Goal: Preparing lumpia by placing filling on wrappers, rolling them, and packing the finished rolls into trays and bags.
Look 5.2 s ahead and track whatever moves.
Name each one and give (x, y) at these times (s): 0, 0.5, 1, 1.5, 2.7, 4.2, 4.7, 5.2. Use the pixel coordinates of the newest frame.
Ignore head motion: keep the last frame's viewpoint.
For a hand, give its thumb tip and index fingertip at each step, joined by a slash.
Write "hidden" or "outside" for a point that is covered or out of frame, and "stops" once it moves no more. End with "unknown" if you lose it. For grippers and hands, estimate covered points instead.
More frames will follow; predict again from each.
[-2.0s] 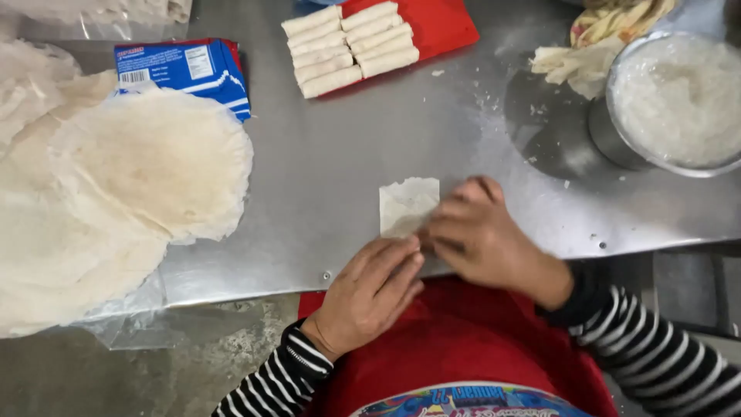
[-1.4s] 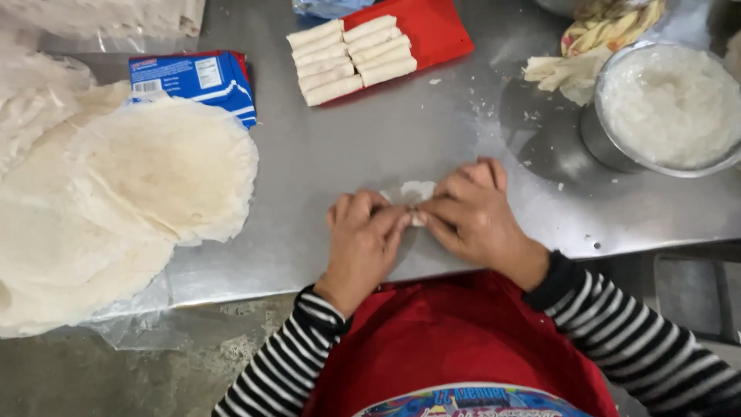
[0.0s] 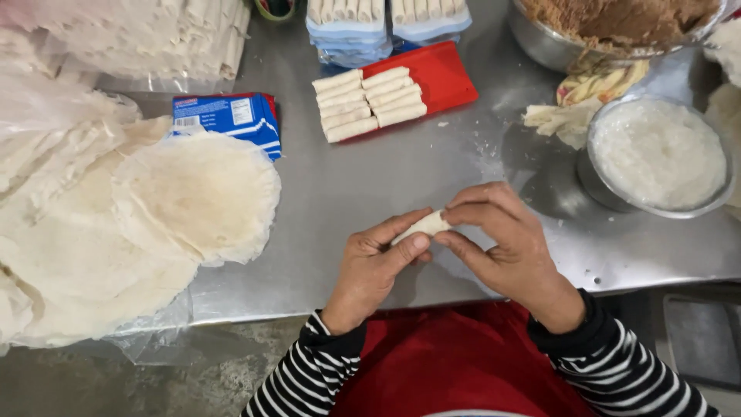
single lumpia roll: (423, 228) (449, 106) (444, 87) (373, 95) (381, 99) (383, 109) hidden hidden
batch of lumpia rolls: (368, 102) (368, 102) (357, 132) (368, 141) (376, 150) (365, 142) (353, 141) (416, 195)
red plastic tray: (415, 87) (415, 87) (426, 122) (415, 136) (414, 140) (407, 132) (405, 126) (465, 187)
blue printed plastic bag: hidden hidden hidden hidden hidden (424, 317) (174, 136) (302, 175)
left hand: (429, 237)/(429, 212) (437, 138)/(394, 107) (445, 146)/(408, 88) (385, 174)/(342, 110) (379, 110)/(373, 114) (412, 318)/(409, 321) (114, 147)/(117, 135) (338, 224)/(335, 204)
right hand: (436, 235)/(442, 215) (446, 134)/(445, 116) (475, 104)/(457, 91) (406, 110)/(388, 99) (394, 106)/(383, 97) (444, 329)/(447, 322) (359, 186)/(336, 91) (427, 257)/(414, 155)

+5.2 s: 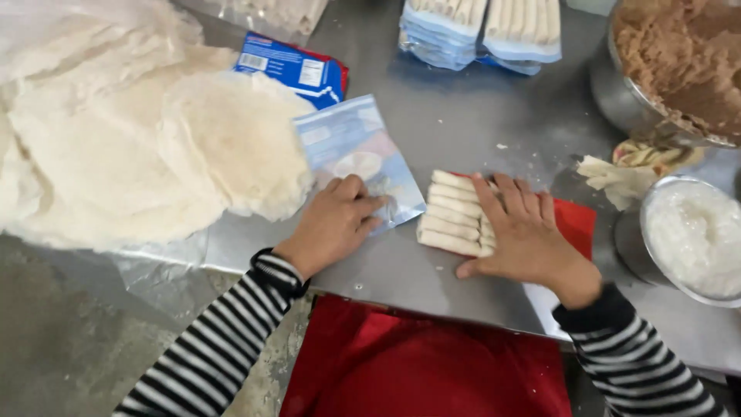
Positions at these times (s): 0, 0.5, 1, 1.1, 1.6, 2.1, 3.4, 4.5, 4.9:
batch of lumpia rolls: (469, 218) (511, 278) (457, 299) (452, 287) (484, 256) (480, 235) (475, 233) (470, 245) (471, 252)
red plastic tray: (521, 225) (562, 297) (520, 313) (520, 303) (538, 282) (545, 267) (536, 270) (517, 258) (500, 258)
blue printed plastic bag: (359, 162) (365, 165) (388, 183) (392, 187) (381, 200) (383, 189) (380, 189) (355, 238) (352, 249)
left hand: (380, 222)/(382, 201) (410, 216)/(367, 186) (378, 245)/(401, 217) (389, 256)/(408, 226) (444, 263)/(455, 224) (420, 240)/(427, 210) (423, 232)/(420, 197) (436, 283)/(448, 196) (424, 293)/(442, 196)
right hand: (459, 281)/(476, 177) (506, 317)/(515, 235) (450, 347)/(442, 252) (447, 328)/(442, 238) (462, 296)/(485, 212) (442, 263)/(466, 193) (444, 258)/(468, 173) (469, 294)/(480, 211) (500, 311)/(503, 219)

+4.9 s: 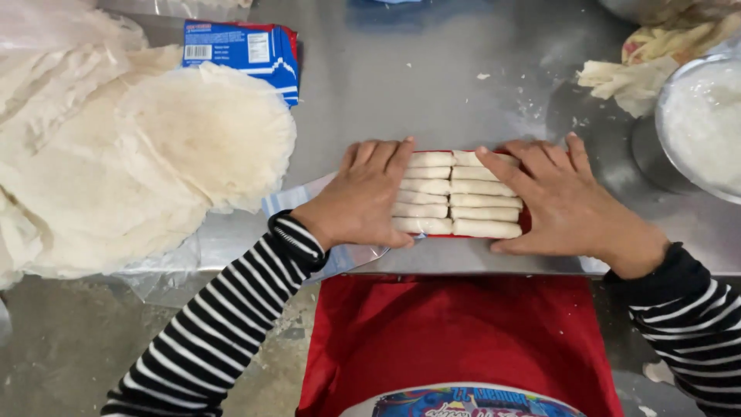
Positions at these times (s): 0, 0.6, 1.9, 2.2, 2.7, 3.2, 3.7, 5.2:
batch of lumpia rolls: (452, 195) (429, 216) (449, 215) (432, 194) (446, 223) (452, 215) (511, 285) (341, 175)
red plastic tray: (486, 195) (478, 213) (483, 218) (478, 201) (500, 228) (504, 220) (578, 306) (408, 100)
blue printed plastic bag: (330, 218) (330, 215) (384, 206) (397, 193) (410, 219) (411, 212) (476, 265) (340, 176)
left hand: (413, 247)/(413, 142) (392, 264)/(404, 168) (448, 279)/(453, 157) (441, 249)/(427, 143) (455, 279)/(436, 172) (458, 282)/(453, 168) (467, 309)/(528, 222) (350, 176)/(309, 81)
right hand: (497, 250)/(481, 151) (470, 250)/(462, 184) (465, 271)/(468, 163) (459, 257)/(466, 158) (642, 230)/(598, 175) (581, 246)/(578, 172) (618, 313)/(606, 288) (444, 133)/(440, 48)

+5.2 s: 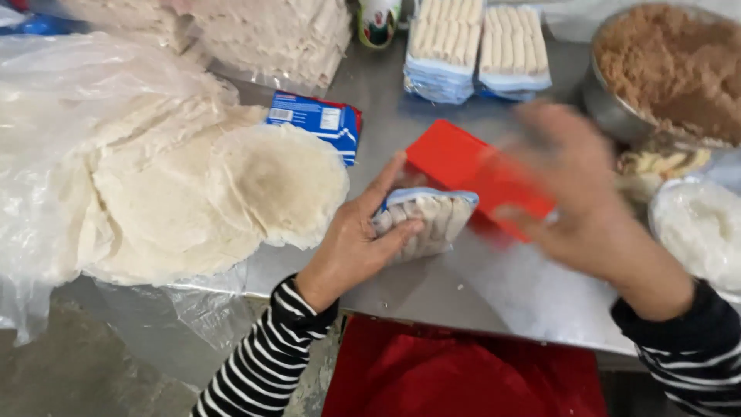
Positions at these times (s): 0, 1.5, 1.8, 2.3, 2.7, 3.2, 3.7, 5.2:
batch of lumpia rolls: (424, 222) (515, 36) stops
red plastic tray: (480, 176) (504, 164) (489, 186) (465, 175) (480, 134) (487, 132) stops
blue printed plastic bag: (424, 222) (516, 52) stops
round lumpia wrapper: (281, 185) (281, 185) (281, 185) (281, 185) (279, 176) (401, 191) (467, 239) (408, 219)
left hand: (419, 226)/(401, 153) (512, 67)/(504, 72) (544, 27)/(524, 54) (347, 204)/(330, 175) (328, 222)/(313, 205) (427, 234)/(423, 234) (406, 260)/(385, 219) (448, 228)/(449, 213)
right hand: (499, 203)/(505, 145) (502, 194)/(503, 183) (475, 233)/(488, 195) (478, 220)/(477, 200) (461, 191)/(466, 158) (482, 221)/(467, 197) (500, 219)/(500, 190) (488, 234)/(488, 218)

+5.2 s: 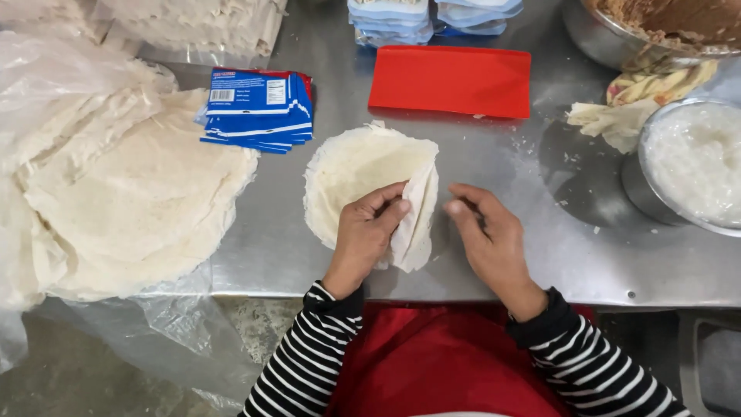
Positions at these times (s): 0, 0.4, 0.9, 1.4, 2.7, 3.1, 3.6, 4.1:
round lumpia wrapper: (370, 195) (368, 194) (369, 199) (391, 217) (455, 225) (454, 230) (526, 215) (331, 91)
round lumpia wrapper: hidden hidden hidden hidden hidden hidden (420, 242) (388, 293)
left hand: (409, 201)/(410, 183) (404, 208)/(405, 195) (402, 216)/(389, 193) (391, 220)/(397, 202) (393, 199)/(398, 196) (437, 210)/(416, 174) (357, 205)/(358, 198) (371, 264)/(388, 234)
right hand: (451, 203)/(451, 185) (420, 207)/(428, 185) (413, 219)/(410, 215) (432, 214)/(428, 202) (504, 194)/(491, 170) (464, 174)/(458, 167) (577, 159)/(571, 152) (404, 147)/(383, 73)

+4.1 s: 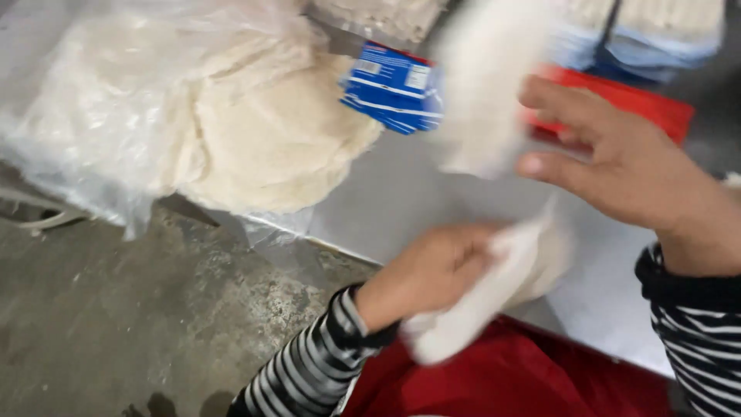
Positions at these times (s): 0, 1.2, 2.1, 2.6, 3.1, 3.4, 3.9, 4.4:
round lumpia wrapper: (492, 81) (399, 111) stops
round lumpia wrapper: (492, 284) (525, 192) (522, 200) (502, 178) (368, 169) (383, 167) stops
round lumpia wrapper: hidden hidden (571, 239) (633, 217) outside (574, 229) (573, 239) (562, 241)
left hand: (491, 250)/(509, 229) (576, 256)/(564, 213) (557, 204)/(560, 209) (450, 151)/(456, 156) (380, 149)/(341, 116) (537, 265)/(551, 240) (536, 291)/(528, 277) (536, 288)/(512, 288)
right hand: (543, 155)/(548, 79) (580, 244)/(569, 242) (587, 226)/(575, 228) (714, 205)/(696, 203) (663, 173)/(654, 176) (531, 305)/(537, 281) outside (528, 238)/(551, 180)

